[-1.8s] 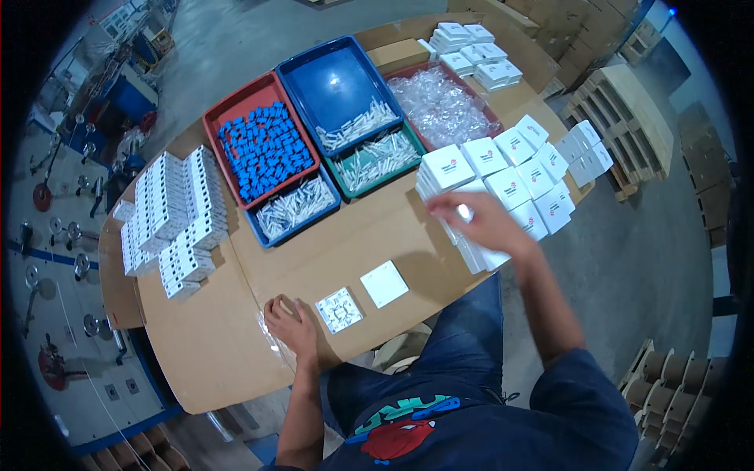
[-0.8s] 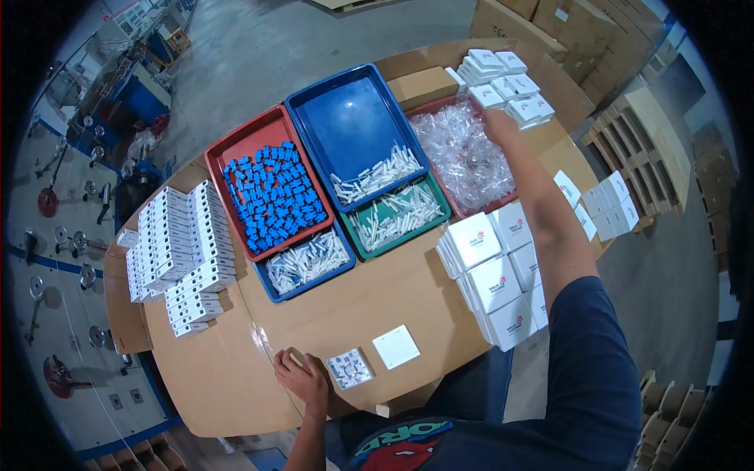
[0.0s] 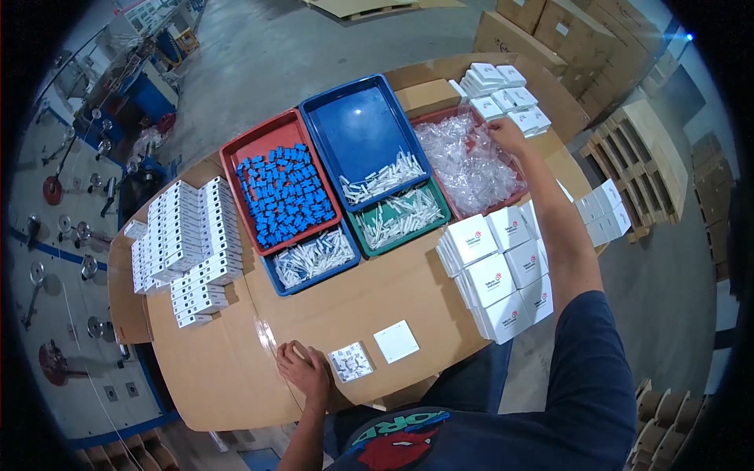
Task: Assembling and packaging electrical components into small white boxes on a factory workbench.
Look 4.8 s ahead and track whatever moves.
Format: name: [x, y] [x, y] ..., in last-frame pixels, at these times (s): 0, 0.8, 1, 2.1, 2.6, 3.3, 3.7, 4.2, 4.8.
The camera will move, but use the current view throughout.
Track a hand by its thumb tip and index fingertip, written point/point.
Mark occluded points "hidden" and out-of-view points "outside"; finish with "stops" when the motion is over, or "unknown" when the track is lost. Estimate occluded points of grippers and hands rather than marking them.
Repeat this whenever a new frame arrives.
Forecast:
small clear plastic bag: [482, 133] [483, 138] [485, 151] [377, 347] [382, 352] [377, 357] stops
left hand: [310, 351]/[292, 344] [309, 347]/[292, 340] [305, 348]/[289, 341] [353, 348]/[350, 346] [388, 358]/[380, 350] [377, 355]/[368, 356] [390, 362]/[377, 352] [388, 366]/[375, 348] [393, 368]/[381, 348]
right hand: [486, 133]/[486, 130] [487, 132]/[489, 133] [482, 143]/[480, 140] [396, 341]/[392, 338] [389, 342]/[387, 341] [395, 354]/[383, 352] [399, 351]/[379, 350] [392, 353]/[384, 346] [398, 356]/[383, 348]

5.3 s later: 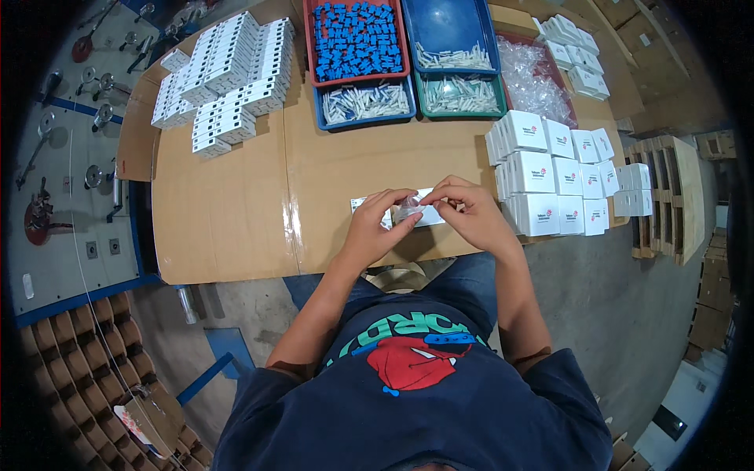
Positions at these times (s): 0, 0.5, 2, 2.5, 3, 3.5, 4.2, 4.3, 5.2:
small clear plastic bag: [408, 208] [402, 219] [392, 202] [402, 207] [396, 212] [395, 207] [376, 210] [371, 217] [358, 228]
white plastic wall plug: hidden hidden [457, 132] [416, 201] hidden hidden hidden hidden hidden
left hand: [418, 218]/[413, 195] [410, 231]/[404, 208] [405, 210]/[395, 188] [412, 216]/[406, 190] [408, 221]/[405, 193] [407, 217]/[403, 187] [387, 216]/[378, 195] [384, 222]/[375, 200] [368, 236]/[359, 214]
right hand: [439, 204]/[426, 203] [452, 130]/[453, 126] [460, 137]/[461, 131] [426, 207]/[423, 197] [413, 217]/[407, 207] [415, 212]/[406, 207] [400, 148]/[400, 143] [396, 123]/[396, 118] [396, 95]/[391, 88]

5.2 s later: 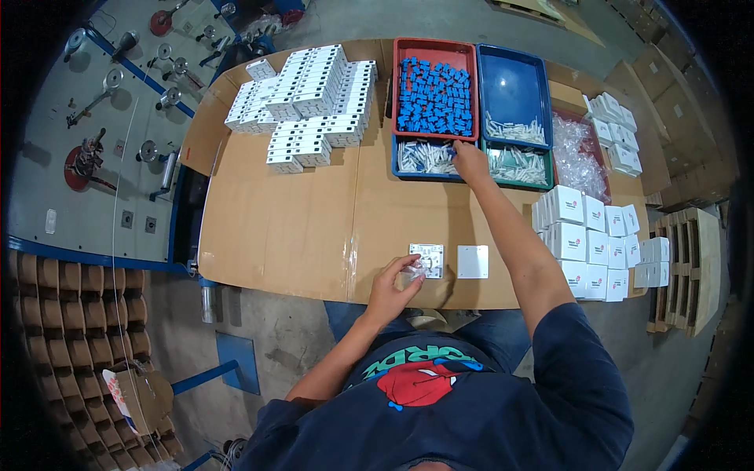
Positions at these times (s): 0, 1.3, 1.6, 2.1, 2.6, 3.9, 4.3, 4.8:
small clear plastic bag: [413, 270] [415, 265] [416, 260] [429, 253] [434, 253] [440, 246] [429, 251] [422, 264]
white plastic wall plug: hidden hidden [455, 160] [461, 240] [445, 246] hidden hidden hidden
left hand: [421, 278]/[417, 257] [423, 274]/[419, 254] [423, 268]/[417, 247] [438, 260]/[433, 236] [445, 259]/[440, 236] [453, 252]/[444, 233] [441, 258]/[433, 240] [435, 271]/[428, 251]
right hand: [459, 155]/[455, 148] [447, 158]/[449, 159] [455, 160]/[457, 160] [458, 240]/[457, 237] [448, 248]/[448, 245] [458, 244]/[454, 243] [497, 164]/[497, 159] [504, 132]/[504, 128]

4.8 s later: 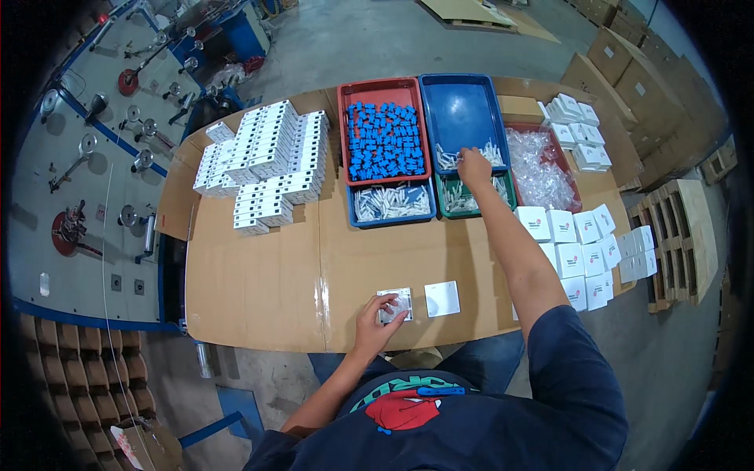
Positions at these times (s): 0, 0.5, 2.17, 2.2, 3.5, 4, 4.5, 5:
small clear plastic bag: [391, 310] [395, 308] [401, 292] [402, 292] [398, 299] [397, 298] [404, 289] [403, 290]
white plastic wall plug: hidden [463, 155] [428, 272] [431, 269] hidden hidden hidden hidden
white plastic wall plug: hidden hidden hidden hidden hidden [478, 185] [447, 268] [415, 282]
left hand: [405, 314]/[396, 296] [409, 313]/[399, 295] [411, 299]/[404, 279] [410, 299]/[403, 279] [405, 305]/[399, 288] [403, 304]/[397, 287] [413, 296]/[405, 276] [411, 298]/[403, 277]
right hand: [462, 160]/[461, 155] [463, 157]/[466, 157] [425, 279]/[424, 274] [428, 273]/[427, 268] [477, 196]/[476, 197] [479, 187]/[482, 187] [447, 265]/[447, 264] [419, 285]/[417, 280]

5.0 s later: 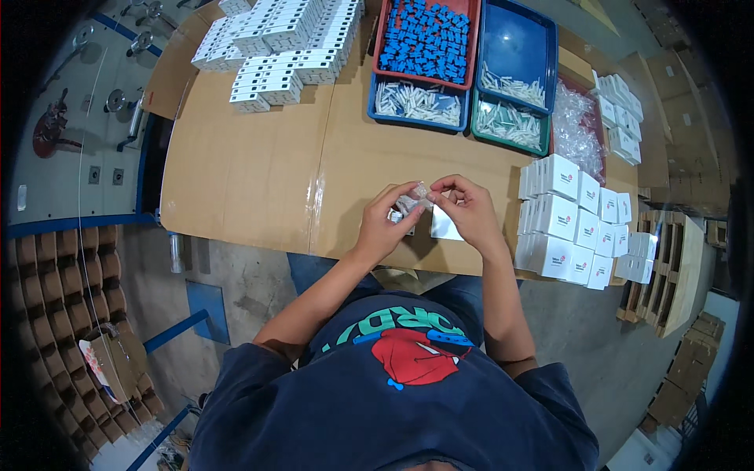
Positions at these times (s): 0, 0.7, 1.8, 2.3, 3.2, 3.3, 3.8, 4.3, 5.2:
small clear plastic bag: [413, 199] [417, 201] [410, 208] [393, 210] [385, 203] [390, 201] [412, 197] [409, 201] [420, 204]
white plastic wall plug: hidden hidden hidden hidden [443, 121] [447, 141] [429, 192] [415, 195] hidden
left hand: [420, 210]/[417, 185] [424, 217]/[420, 183] [415, 215]/[412, 194] [401, 218]/[397, 198] [397, 211]/[391, 190] [399, 210]/[393, 186] [421, 208]/[414, 180] [421, 210]/[415, 183] [415, 197]/[418, 194]
right hand: [433, 198]/[431, 192] [434, 199]/[436, 196] [421, 205]/[425, 200] [446, 120]/[447, 117] [438, 122]/[443, 122] [437, 144]/[442, 143] [441, 195]/[438, 185] [423, 198]/[423, 193] [433, 206]/[435, 208]

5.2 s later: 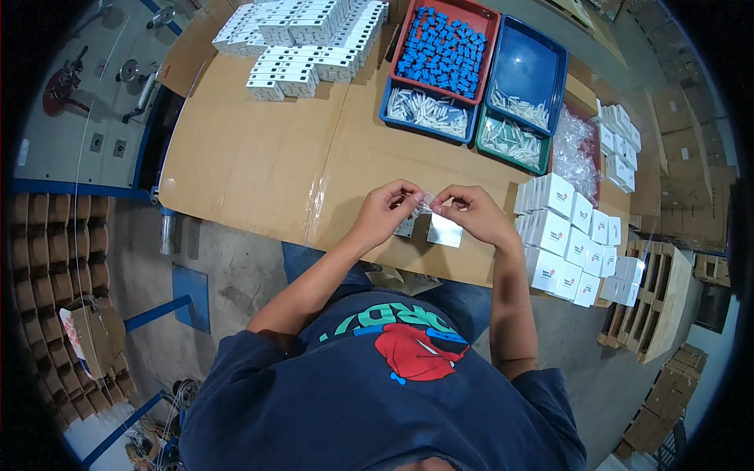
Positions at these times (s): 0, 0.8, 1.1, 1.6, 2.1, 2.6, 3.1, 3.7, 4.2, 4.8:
right hand: [435, 209]/[436, 211] [440, 198]/[437, 192] [440, 195]/[437, 191] [439, 197]/[438, 193] [438, 197]/[437, 195] [437, 195]/[434, 191] [435, 197]/[434, 196] [437, 201]/[437, 199] [428, 202]/[427, 196] [428, 198]/[427, 196]

